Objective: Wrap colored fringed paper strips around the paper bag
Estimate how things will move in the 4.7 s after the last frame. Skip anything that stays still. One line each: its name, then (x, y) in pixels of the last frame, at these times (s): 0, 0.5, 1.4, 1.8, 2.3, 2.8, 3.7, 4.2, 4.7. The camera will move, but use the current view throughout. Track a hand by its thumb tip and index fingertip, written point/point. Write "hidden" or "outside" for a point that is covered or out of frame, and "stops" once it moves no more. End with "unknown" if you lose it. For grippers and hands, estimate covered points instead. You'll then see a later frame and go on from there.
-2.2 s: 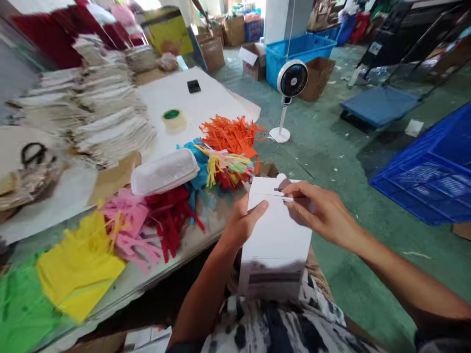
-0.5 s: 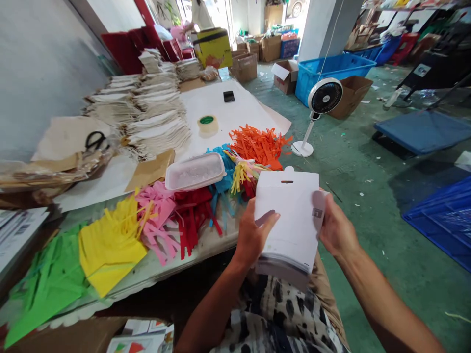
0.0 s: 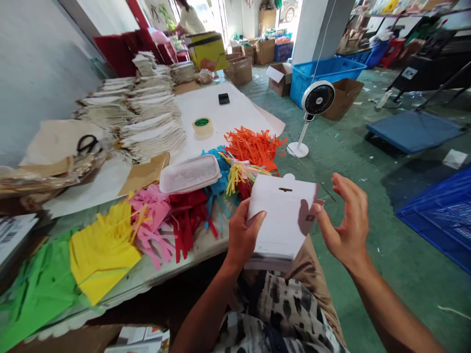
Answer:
white printed bunting package: (280, 221) (289, 230) (234, 262) (221, 252) (217, 253) (224, 252) (239, 271) (223, 278) (209, 279)
left hand: (265, 212)/(260, 200) (278, 219)/(278, 200) (204, 222)/(215, 216) (199, 233)/(197, 214) (212, 261)/(204, 241) (204, 262)/(209, 246) (211, 245)/(216, 231) (189, 251)/(196, 241) (186, 247)/(188, 235)
right hand: (309, 212)/(324, 181) (290, 210)/(294, 212) (199, 208)/(211, 212) (202, 200)/(213, 203) (201, 192)/(213, 202) (199, 197)/(214, 203) (211, 214)/(210, 212) (198, 215)/(197, 214) (193, 213)/(196, 212)

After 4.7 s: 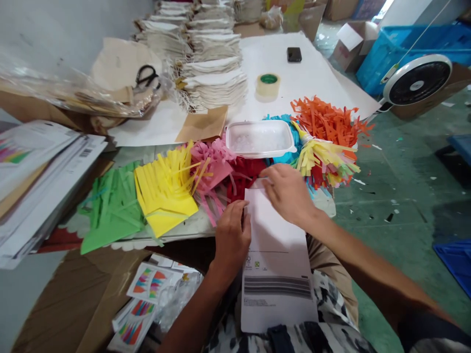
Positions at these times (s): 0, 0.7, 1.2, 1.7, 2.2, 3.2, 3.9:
white printed bunting package: (275, 255) (286, 228) (320, 250) (323, 241) (330, 244) (339, 264) (343, 282)
left hand: (247, 214)/(250, 203) (251, 216)/(250, 213) (271, 222)/(270, 240) (285, 226)/(276, 217) (290, 231)/(284, 233) (306, 223)/(298, 220) (310, 229)/(315, 229)
right hand: (266, 182)/(263, 181) (314, 210)/(309, 202) (351, 222)/(340, 221) (361, 232)/(360, 210) (373, 233)/(377, 230) (371, 235)/(366, 223) (373, 233)/(361, 234)

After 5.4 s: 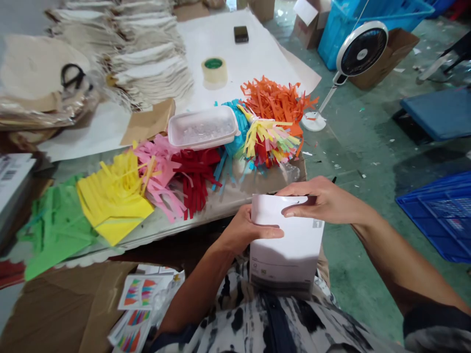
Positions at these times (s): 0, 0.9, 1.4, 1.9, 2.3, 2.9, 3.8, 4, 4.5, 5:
left hand: (286, 236)/(283, 216) (284, 225)/(282, 213) (282, 227)/(281, 211) (284, 228)/(282, 214) (283, 228)/(283, 214) (282, 243)/(282, 225) (282, 239)/(278, 229) (281, 237)/(279, 227) (277, 229)/(274, 217) (253, 200)/(259, 204)
right hand: (287, 217)/(274, 203) (283, 205)/(269, 194) (282, 210)/(269, 193) (288, 208)/(271, 189) (286, 211)/(268, 190) (290, 208)/(270, 190) (289, 211)/(267, 194) (289, 213)/(267, 194) (284, 210)/(289, 214) (292, 209)/(286, 207)

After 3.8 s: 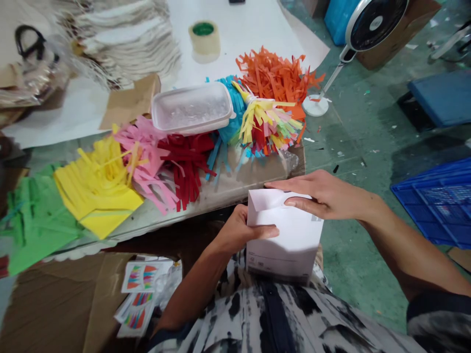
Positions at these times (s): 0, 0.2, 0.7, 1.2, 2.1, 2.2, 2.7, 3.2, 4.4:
white printed bunting package: (284, 236) (283, 236) (281, 234) (276, 234) (234, 189) (234, 185) (239, 194) (282, 228) (282, 228)
tan glossy sticker backing sheet: (130, 103) (130, 103) (130, 103) (130, 103) (103, 104) (106, 103) (53, 30) (275, 96) (291, 142)
left hand: (280, 232)/(276, 221) (278, 230)/(277, 219) (275, 222)/(271, 209) (249, 191)/(255, 195) (184, 145)/(202, 160) (192, 145)/(198, 160) (193, 148)/(187, 131) (263, 158)/(269, 162) (271, 166)/(264, 189)
right hand: (288, 204)/(264, 186) (287, 206)/(265, 185) (282, 202)/(287, 205) (291, 201)/(284, 199) (132, 95)/(132, 95) (125, 105)/(119, 96) (125, 40)/(103, 39) (297, 140)/(281, 121) (290, 185)/(284, 178)

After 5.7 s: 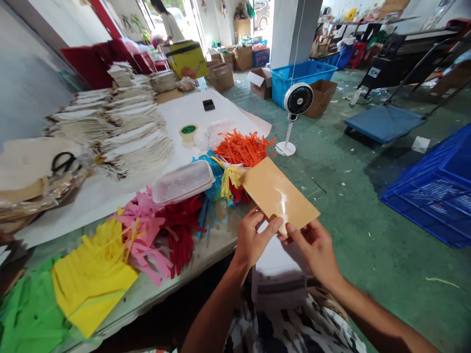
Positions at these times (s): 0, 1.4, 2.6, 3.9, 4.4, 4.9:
white printed bunting package: (278, 270) (278, 270) (278, 270) (278, 270) (144, 323) (200, 301)
tan glossy sticker backing sheet: (278, 195) (289, 251) (279, 259) (225, 229) (200, 206) (191, 212)
left hand: (279, 217)/(281, 219) (274, 213)/(272, 225) (271, 218)/(257, 234) (171, 201)/(185, 212) (82, 270)/(94, 254) (126, 284)/(106, 255)
right hand: (288, 227)/(287, 223) (289, 210)/(281, 206) (284, 222)/(282, 210) (200, 186)/(205, 172) (179, 182)/(175, 165) (170, 239)/(171, 226)

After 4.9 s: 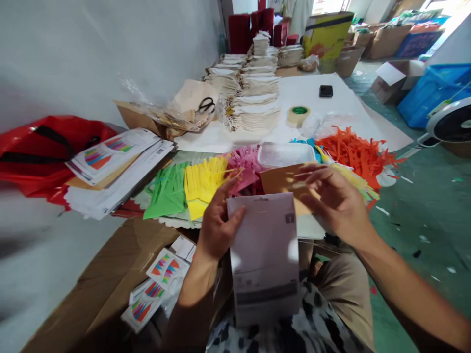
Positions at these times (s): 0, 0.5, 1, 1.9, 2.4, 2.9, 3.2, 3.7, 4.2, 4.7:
white printed bunting package: (264, 255) (311, 286) (312, 288) (354, 274) (355, 232) (347, 245) (342, 266) (324, 290) (328, 301) (324, 274)
tan glossy sticker backing sheet: (283, 183) (285, 195) stops
left hand: (251, 207)/(237, 178) (319, 235)/(321, 204) (330, 238)/(334, 209) (417, 246)/(414, 229) (410, 246)/(391, 227) (385, 242)/(377, 229) (381, 253)/(364, 215) (379, 252)/(372, 257) (402, 269)/(403, 261) (408, 250)/(404, 250)
right hand: (299, 198)/(304, 187) (343, 255)/(341, 253) (348, 250)/(346, 249) (416, 232)/(400, 225) outside (470, 303)/outside outside (460, 313)/(450, 307) (465, 310)/(438, 286) (445, 270)/(417, 252)

